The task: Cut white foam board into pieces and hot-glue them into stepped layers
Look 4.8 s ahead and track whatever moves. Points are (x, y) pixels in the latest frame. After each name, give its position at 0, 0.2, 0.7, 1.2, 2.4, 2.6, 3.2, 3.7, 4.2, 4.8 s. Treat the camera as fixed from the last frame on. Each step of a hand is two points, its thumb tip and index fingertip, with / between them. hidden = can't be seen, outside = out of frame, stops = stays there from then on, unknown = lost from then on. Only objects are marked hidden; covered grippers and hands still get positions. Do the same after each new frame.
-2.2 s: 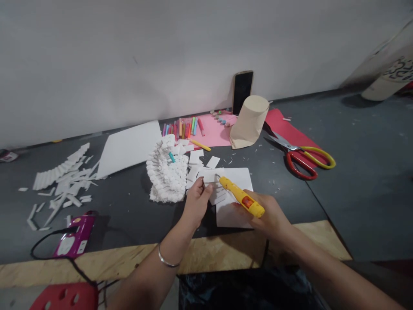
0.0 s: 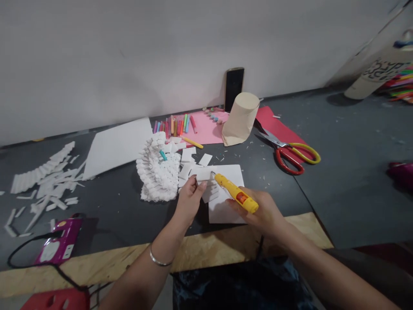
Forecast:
yellow hot glue gun: (235, 192) (236, 194) (248, 171) (247, 160) (246, 156) stops
stepped stack of white foam pieces: (208, 186) (208, 186) (205, 185) (203, 182) (208, 189) (209, 188) (215, 192) stops
small white foam rectangle: (205, 160) (205, 160) (205, 160) (205, 160) (207, 151) (225, 154) (221, 169) (220, 173) stops
left hand: (208, 181)/(207, 176) (207, 181)/(207, 176) (207, 180)/(207, 175) (202, 176)/(202, 170) (210, 183)/(209, 180) (209, 183)/(209, 178) (215, 185)/(216, 181) (218, 187)/(219, 179) (216, 187)/(217, 179) (217, 186)/(217, 182)
right hand: (229, 200)/(242, 208) (230, 200)/(242, 208) (238, 180)/(251, 184) (240, 171)/(251, 163) (214, 151)/(214, 150) (231, 154)/(230, 147) (228, 169)/(228, 169) (225, 171)/(229, 173) stops

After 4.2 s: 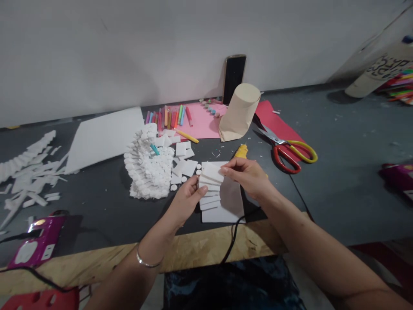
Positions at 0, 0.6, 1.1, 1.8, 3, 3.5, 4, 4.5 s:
right hand: (220, 169)/(224, 172) (220, 170)/(223, 172) (220, 169)/(224, 171) (220, 169)/(224, 171) (220, 168)/(223, 171) (220, 168)/(224, 171) (220, 167)/(217, 169) (215, 174)/(226, 181)

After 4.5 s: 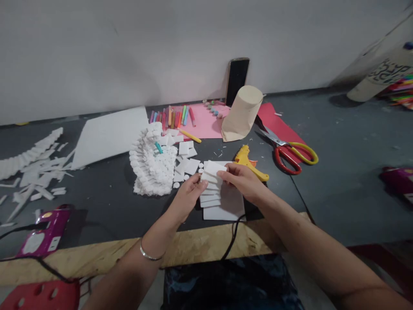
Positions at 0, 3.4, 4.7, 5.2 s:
right hand: (217, 172)/(227, 179) (234, 163)/(232, 158) (218, 169)/(226, 177) (213, 176)/(217, 175)

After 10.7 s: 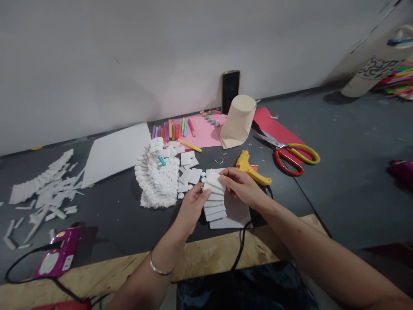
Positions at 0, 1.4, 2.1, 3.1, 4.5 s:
yellow hot glue gun: (250, 169) (248, 168) (241, 189) (236, 199) (239, 194)
stepped stack of white foam pieces: (215, 201) (215, 203) (209, 193) (211, 197) (205, 191)
small white foam rectangle: (216, 180) (214, 185) (204, 180) (204, 185) (200, 178)
left hand: (213, 189)/(215, 187) (215, 195)/(217, 189) (207, 187)/(209, 183) (209, 188)/(210, 187) (203, 185)/(204, 179)
right hand: (219, 177)/(220, 181) (251, 181)/(250, 167) (231, 200)/(235, 203) (226, 207)/(241, 212) (232, 201)/(246, 209)

